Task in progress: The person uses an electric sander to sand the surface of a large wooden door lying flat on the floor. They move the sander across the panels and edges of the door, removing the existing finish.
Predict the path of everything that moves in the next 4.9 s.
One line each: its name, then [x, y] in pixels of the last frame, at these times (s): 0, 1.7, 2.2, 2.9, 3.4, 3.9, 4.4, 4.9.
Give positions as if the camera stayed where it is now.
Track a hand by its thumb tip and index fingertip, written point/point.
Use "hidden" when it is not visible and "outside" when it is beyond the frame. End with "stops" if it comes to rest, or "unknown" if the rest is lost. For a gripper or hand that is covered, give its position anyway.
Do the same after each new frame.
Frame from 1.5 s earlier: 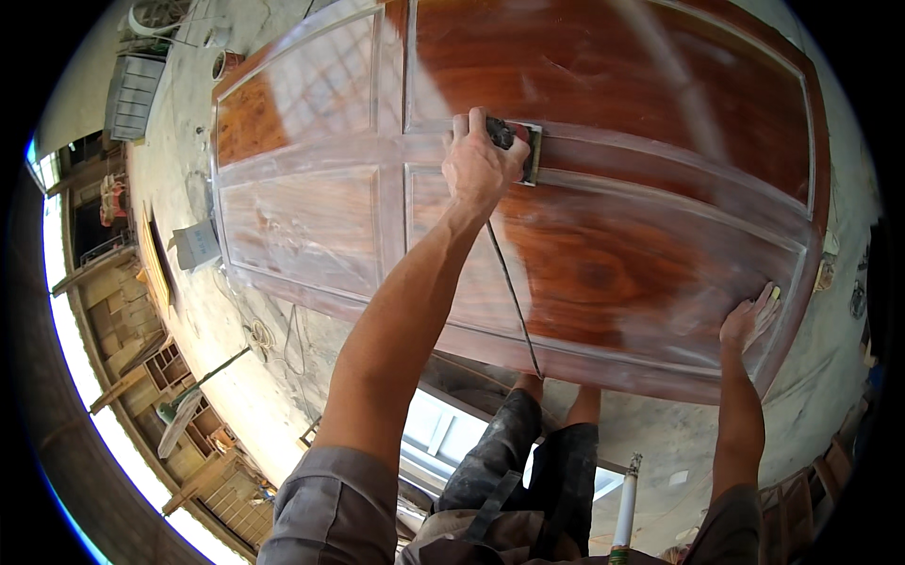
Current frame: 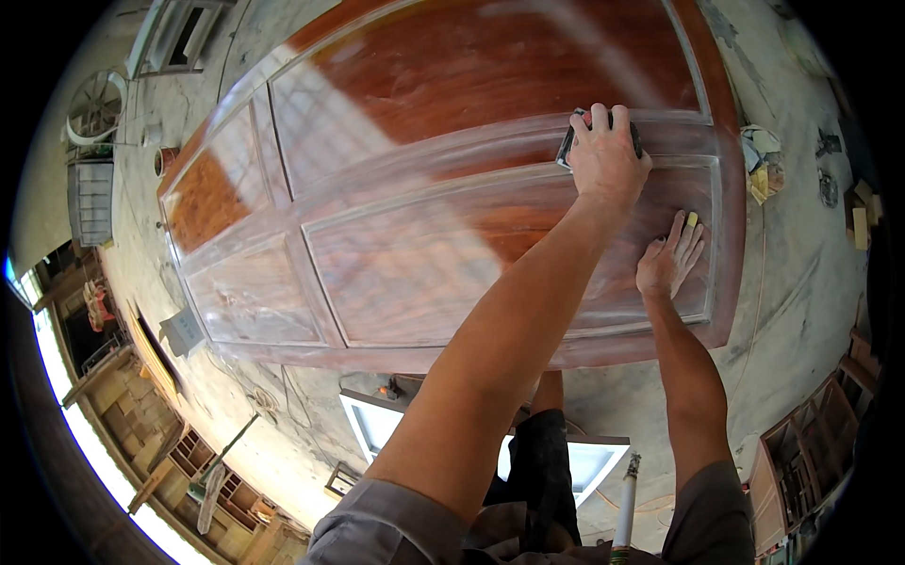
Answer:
red and black electric sander: [597, 138] [389, 174] [518, 144] [599, 156] [402, 228] [351, 241] [337, 268] [355, 321]
left hand: [637, 153]/[617, 122] [389, 167]/[360, 162] [523, 131]/[487, 125] [607, 163]/[579, 139] [404, 222]/[374, 219] [353, 231]/[327, 227] [333, 261]/[313, 255] [354, 324]/[334, 316]
right hand: [663, 238]/[684, 211] [673, 237]/[691, 210] [658, 237]/[682, 210] [659, 236]/[682, 209] [663, 232]/[685, 207] [676, 228]/[694, 203] [653, 221]/[683, 211] [649, 222]/[680, 211]

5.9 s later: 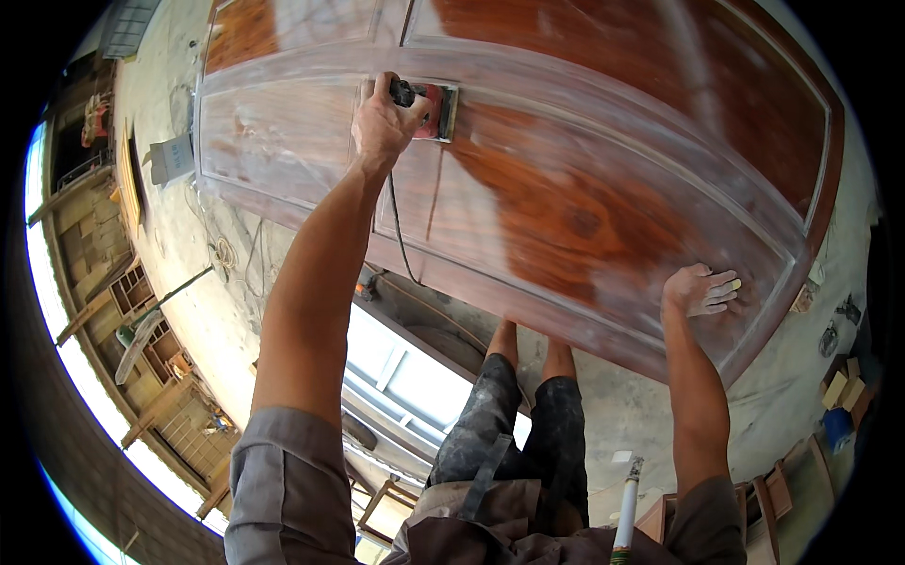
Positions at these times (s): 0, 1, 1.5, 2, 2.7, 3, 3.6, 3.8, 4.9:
red and black electric sander: [423, 107] [611, 171] [481, 128] [597, 160] [435, 120] [413, 138] [403, 158] [429, 180] [428, 221]
left hand: [426, 97]/[401, 83] [645, 170]/[628, 161] [401, 215]/[341, 185] [413, 216]/[348, 184] [412, 217]/[349, 184] [414, 216]/[350, 182] [414, 214]/[349, 180] [413, 215]/[349, 181] [401, 235]/[354, 176]
right hand: [708, 267]/[735, 274] [616, 200]/[645, 155] [497, 149]/[488, 94] [611, 184]/[602, 128] [455, 136]/[424, 94] [437, 152]/[402, 114] [432, 179]/[395, 139] [452, 204]/[417, 162] [450, 250]/[417, 209]

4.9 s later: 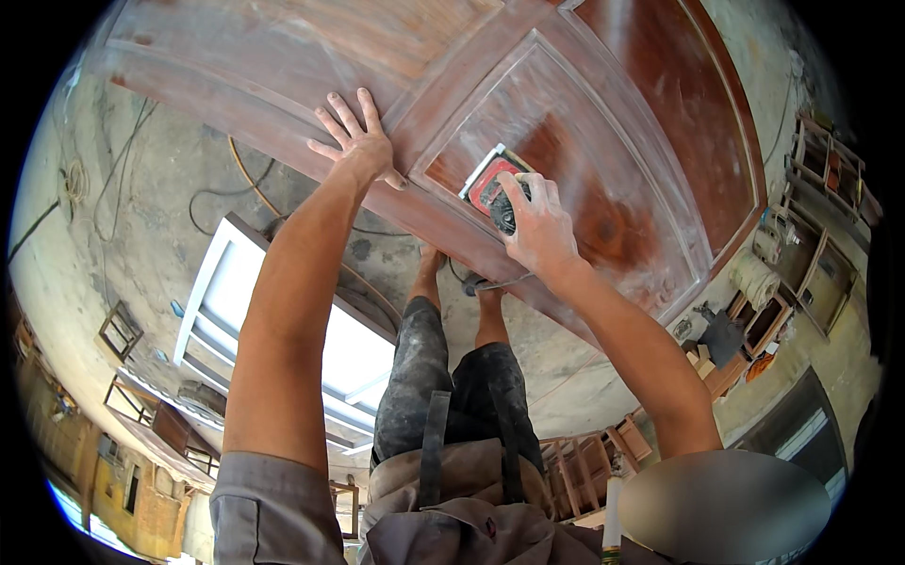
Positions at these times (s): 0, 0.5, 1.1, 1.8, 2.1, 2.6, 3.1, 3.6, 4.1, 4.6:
red and black electric sander: [499, 191] [479, 186] [585, 264] [520, 215] [579, 271] [581, 244] [564, 252] [638, 294] [579, 198] [645, 260]
left hand: [403, 185]/[360, 92] [397, 183]/[352, 91] [388, 180]/[341, 90] [368, 177]/[322, 89] [361, 170]/[318, 83] [361, 167]/[314, 81] [359, 167]/[311, 79] [354, 166]/[309, 78] [426, 171]/[350, 107] [428, 171]/[350, 106]
right hand: [508, 226]/[499, 175] [487, 226]/[478, 176] [581, 288]/[601, 259] [490, 248]/[519, 209] [563, 285]/[598, 269] [561, 251]/[603, 248] [533, 266]/[575, 247] [636, 292]/[658, 300] [558, 214]/[600, 197] [642, 258]/[670, 261]

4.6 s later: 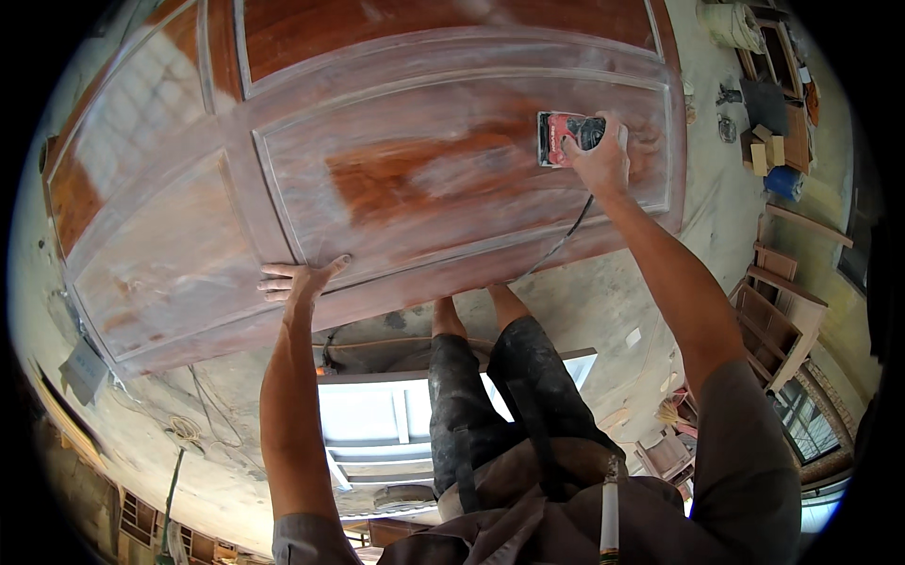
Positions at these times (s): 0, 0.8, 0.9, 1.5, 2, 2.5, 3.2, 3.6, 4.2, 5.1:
red and black electric sander: [568, 138] [535, 144] [567, 144] [497, 140] [491, 117] [553, 123] [333, 191] [456, 157] [324, 208] [365, 211]
left hand: [344, 258]/[263, 272] [340, 255]/[265, 272] [353, 249]/[276, 270] [351, 249]/[273, 275] [355, 248]/[276, 275] [355, 251]/[276, 275] [370, 241]/[283, 267] [370, 241]/[284, 267] [372, 242]/[283, 266] [370, 256]/[280, 270]
right hand: [565, 139]/[594, 111] [547, 163]/[544, 123] [576, 162]/[573, 125] [519, 164]/[497, 131] [508, 138]/[488, 102] [569, 142]/[554, 109] [358, 198]/[319, 174] [482, 172]/[449, 143] [356, 215]/[314, 198] [388, 241]/[350, 219]

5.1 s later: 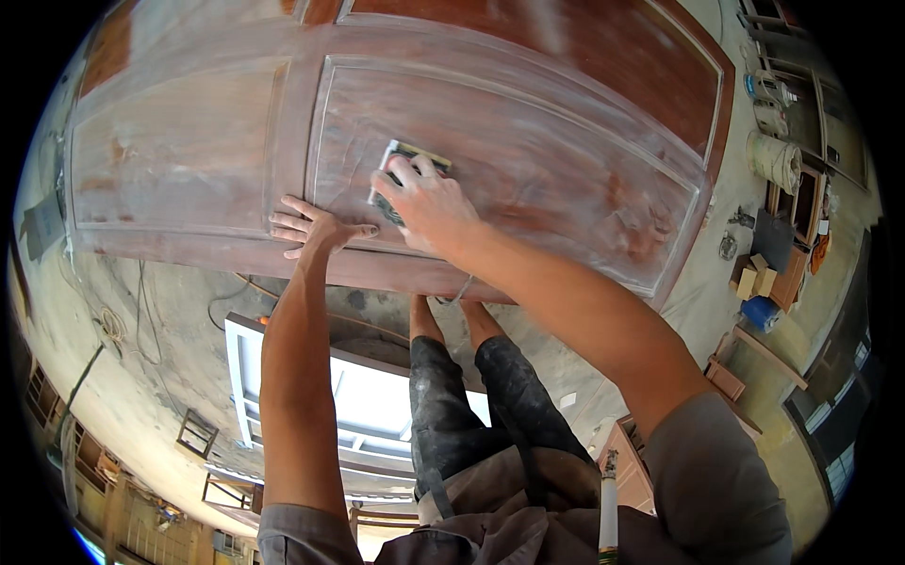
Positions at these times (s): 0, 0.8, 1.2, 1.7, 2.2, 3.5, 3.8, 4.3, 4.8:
red and black electric sander: [402, 181] [490, 187] [622, 214] [511, 204] [649, 250] [616, 256] [543, 247] [649, 248] [642, 264]
left hand: [374, 227]/[281, 202] [337, 218]/[279, 197] [330, 222]/[276, 205] [337, 221]/[254, 193] [327, 217]/[254, 188] [326, 215]/[260, 180] [327, 216]/[272, 180] [443, 216]/[382, 167] [515, 178]/[436, 143]
right hand: [409, 219]/[385, 181] [471, 217]/[496, 175] [613, 212]/[649, 208] [480, 224]/[515, 188] [646, 247]/[673, 249] [607, 259]/[638, 258] [512, 263]/[550, 236] [645, 253]/[672, 244] [632, 278]/[657, 256]

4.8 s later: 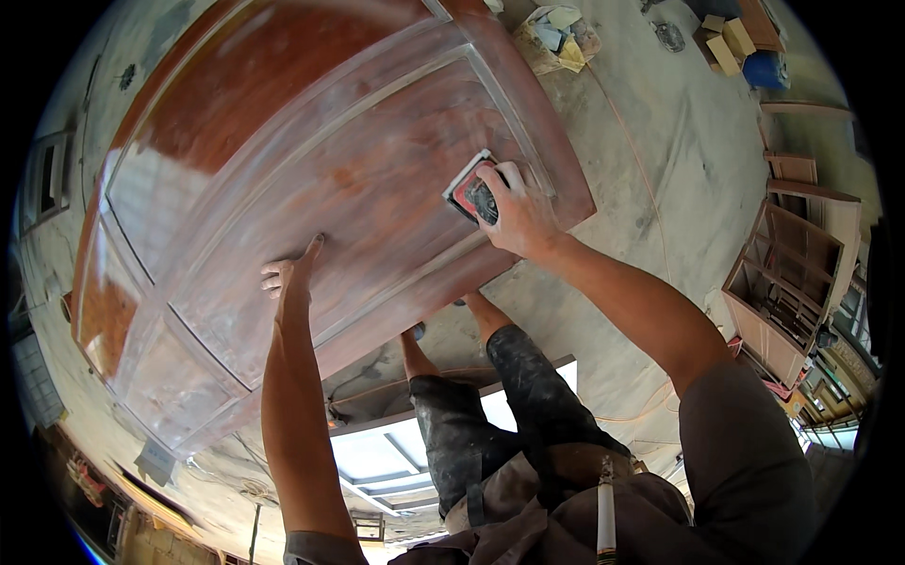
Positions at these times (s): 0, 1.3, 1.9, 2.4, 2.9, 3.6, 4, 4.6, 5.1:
red and black electric sander: [475, 192] [455, 79] [330, 175] [376, 171] [354, 193] [320, 199] [526, 182] [556, 147] [503, 45]
left hand: [324, 236]/[261, 272] [328, 223]/[263, 275] [331, 227]/[266, 276] [346, 235]/[269, 264] [354, 272]/[270, 272] [348, 274]/[265, 274] [341, 277]/[261, 277] [336, 285]/[259, 283] [339, 285]/[260, 283]
right hand: [486, 214]/[481, 168] [454, 88]/[452, 46] [356, 194]/[323, 165] [396, 184]/[366, 150] [383, 208]/[348, 180] [336, 232]/[301, 202] [531, 204]/[541, 162] [559, 160]/[575, 123] [506, 51]/[518, 19]

